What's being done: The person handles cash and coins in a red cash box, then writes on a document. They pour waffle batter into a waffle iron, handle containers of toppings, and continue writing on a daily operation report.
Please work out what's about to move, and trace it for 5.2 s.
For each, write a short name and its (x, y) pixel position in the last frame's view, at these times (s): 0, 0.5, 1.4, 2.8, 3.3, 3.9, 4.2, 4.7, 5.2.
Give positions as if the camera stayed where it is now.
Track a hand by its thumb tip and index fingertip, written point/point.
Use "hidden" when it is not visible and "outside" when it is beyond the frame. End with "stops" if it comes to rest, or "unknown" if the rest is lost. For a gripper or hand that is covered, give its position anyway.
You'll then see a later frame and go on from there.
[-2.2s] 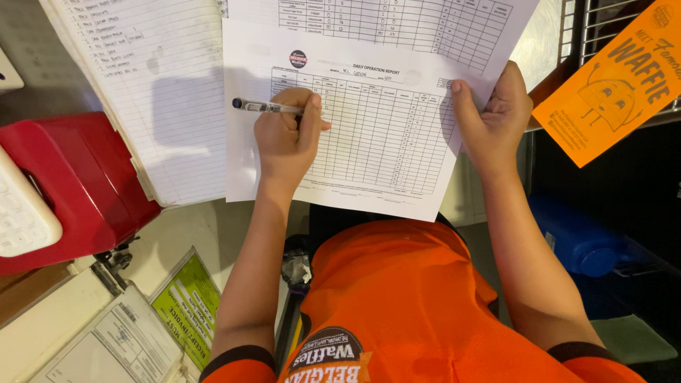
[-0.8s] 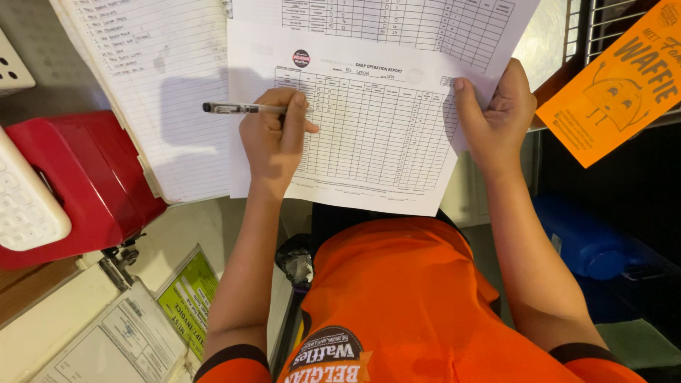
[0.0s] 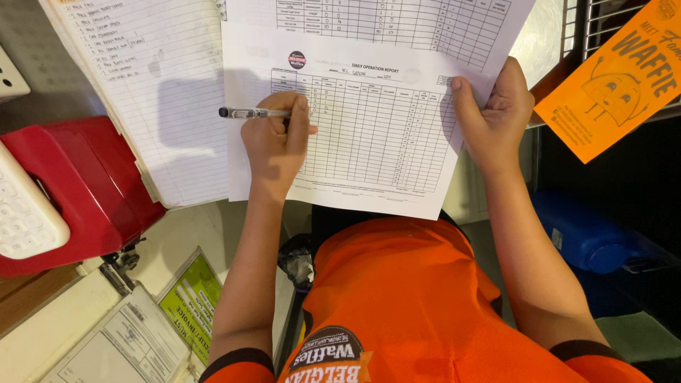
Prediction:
black ballpoint pen: (262, 113) (264, 116) (275, 110) (168, 112) (165, 118) (235, 146) (244, 167) (174, 162) (238, 151)
left hand: (303, 96)/(307, 107) (304, 99)/(308, 105) (315, 98)/(318, 110) (197, 91)/(213, 103) (197, 85)/(209, 92) (241, 109)/(224, 99) (250, 131)/(236, 122) (168, 114)/(161, 87) (287, 121)/(288, 115)
right hand: (460, 80)/(472, 68) (459, 79)/(471, 65) (460, 78)/(471, 65) (460, 77)/(472, 63) (460, 78)/(473, 61) (461, 77)/(487, 48) stops

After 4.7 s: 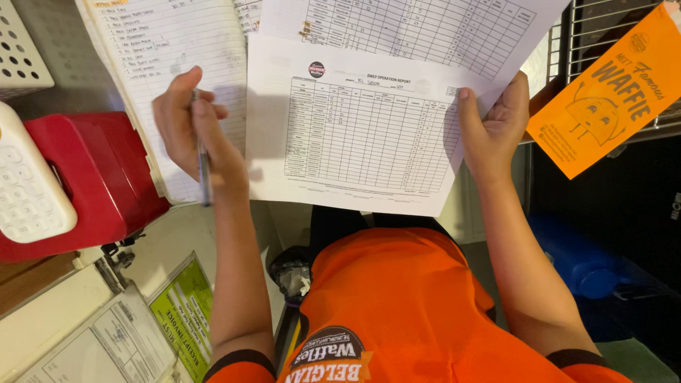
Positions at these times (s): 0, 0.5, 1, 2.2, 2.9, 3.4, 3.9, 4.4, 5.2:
black ballpoint pen: (201, 149) (258, 147) (285, 130) (298, 135) (232, 145) (255, 132) (326, 154) (278, 162) (288, 126)
left hand: (201, 104)/(200, 79) (306, 122)/(306, 117) (321, 121)/(323, 132) (334, 124)/(333, 138) (276, 107)/(285, 101) (265, 103)/(248, 85) (348, 141)/(337, 106) (298, 127)/(305, 99) (327, 118)/(326, 123)
right hand: (466, 91)/(485, 71) (465, 92)/(485, 72) (465, 93)/(483, 80) (465, 93)/(481, 77) (465, 93)/(482, 75) (464, 91)/(503, 59) (467, 94)/(568, 36) (461, 89)/(465, 72) (462, 92)/(466, 80)

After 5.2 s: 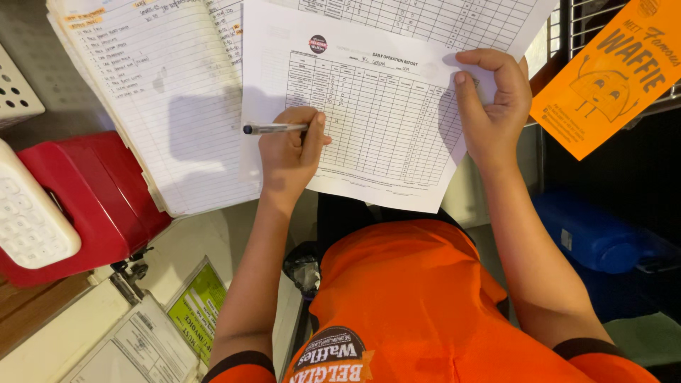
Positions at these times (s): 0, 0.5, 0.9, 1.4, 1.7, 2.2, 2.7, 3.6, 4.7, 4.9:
black ballpoint pen: (281, 129) (269, 128) (294, 133) (264, 125) (270, 135) (276, 132) (267, 132) (290, 138) (275, 139) (273, 136)
left hand: (320, 116)/(320, 121) (318, 114)/(322, 121) (332, 117)/(332, 126) (315, 116)/(321, 118) (319, 120)/(318, 120) (316, 119)/(318, 128) (315, 120)/(319, 126) (330, 125)/(329, 129) (316, 124)/(317, 129) (315, 123)/(318, 129)

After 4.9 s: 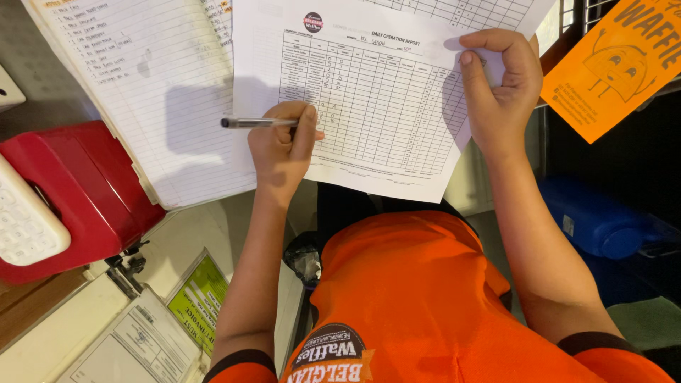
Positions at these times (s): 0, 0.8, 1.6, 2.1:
black ballpoint pen: (267, 122) (272, 123) (282, 128) (203, 137)
left hand: (312, 108)/(314, 114) (318, 111)/(322, 117) (327, 110)/(325, 122) (244, 105)/(246, 107)

